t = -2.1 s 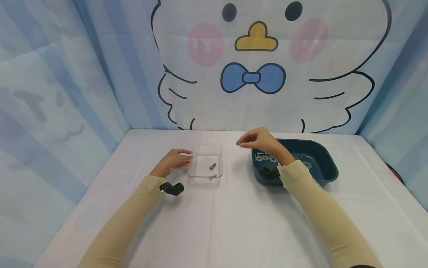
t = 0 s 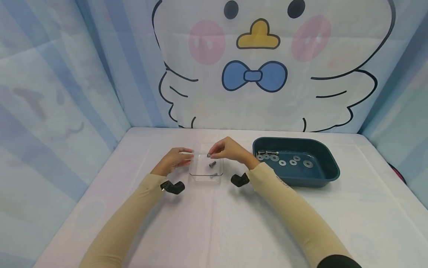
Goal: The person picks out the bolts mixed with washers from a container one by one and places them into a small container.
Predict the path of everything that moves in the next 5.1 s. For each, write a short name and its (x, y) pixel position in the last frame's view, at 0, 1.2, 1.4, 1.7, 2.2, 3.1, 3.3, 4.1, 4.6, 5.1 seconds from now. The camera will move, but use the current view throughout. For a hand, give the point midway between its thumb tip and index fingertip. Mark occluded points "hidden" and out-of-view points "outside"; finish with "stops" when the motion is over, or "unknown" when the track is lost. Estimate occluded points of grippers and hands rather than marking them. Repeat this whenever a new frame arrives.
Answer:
short silver bolt: (209, 156) (199, 171) stops
right hand: (211, 156) (209, 150) (209, 150) (209, 150) (221, 145) (261, 134) (266, 135) (277, 145) (277, 149) (277, 152)

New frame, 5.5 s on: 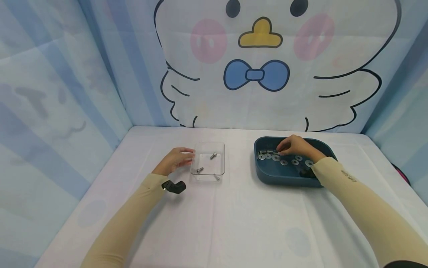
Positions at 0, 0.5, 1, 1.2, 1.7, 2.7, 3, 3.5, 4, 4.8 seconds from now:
short silver bolt: (276, 153) (277, 154) (278, 156) (278, 157) (277, 157) (277, 157) (278, 155) (280, 150) (280, 144) (264, 135)
right hand: (279, 153) (279, 155) (279, 157) (279, 158) (278, 158) (278, 157) (279, 155) (282, 151) (282, 144) (266, 136)

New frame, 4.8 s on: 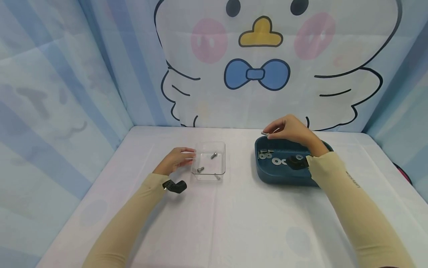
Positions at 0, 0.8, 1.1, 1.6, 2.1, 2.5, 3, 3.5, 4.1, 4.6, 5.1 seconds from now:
short silver bolt: (265, 134) (242, 138) (235, 141) (227, 145) (223, 147) (220, 149) (217, 151) (214, 153) (214, 154) (214, 157) (214, 172)
right hand: (266, 135) (245, 140) (237, 143) (229, 146) (225, 148) (223, 150) (220, 152) (217, 153) stops

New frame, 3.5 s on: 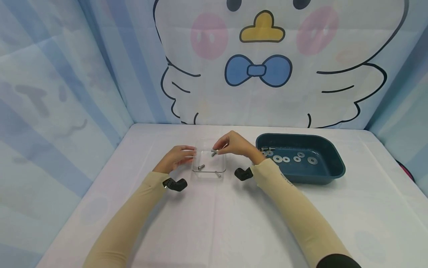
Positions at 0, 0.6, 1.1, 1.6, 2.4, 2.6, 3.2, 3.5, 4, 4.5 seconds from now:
short silver bolt: (215, 151) (215, 152) (215, 154) (215, 170) stops
right hand: (217, 151) (217, 153) (216, 152) (215, 151) (221, 145) (228, 143) (256, 138) (267, 137) (273, 139) (273, 141)

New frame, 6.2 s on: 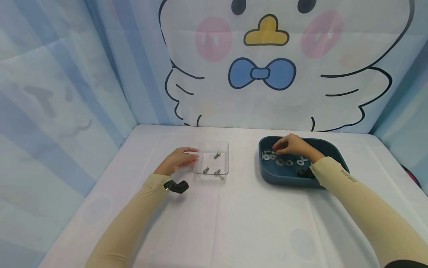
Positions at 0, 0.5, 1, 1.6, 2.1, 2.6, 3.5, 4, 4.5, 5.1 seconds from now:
short silver bolt: (274, 153) (274, 153) (273, 154) (273, 156) (273, 157) (273, 159) (272, 156) (272, 151) (273, 144) (270, 136)
right hand: (275, 152) (276, 152) (275, 153) (274, 156) (274, 158) (274, 159) (273, 156) (272, 152) (273, 146) (270, 138)

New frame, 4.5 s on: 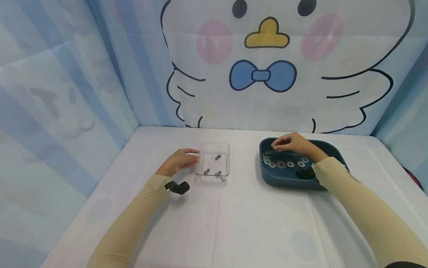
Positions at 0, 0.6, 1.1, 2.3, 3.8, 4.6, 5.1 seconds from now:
short silver bolt: (274, 146) (271, 138) (261, 135) (239, 133) (218, 147) (210, 154) (211, 156)
right hand: (274, 147) (271, 140) (262, 135) (240, 133) (219, 145) (211, 154) (212, 156)

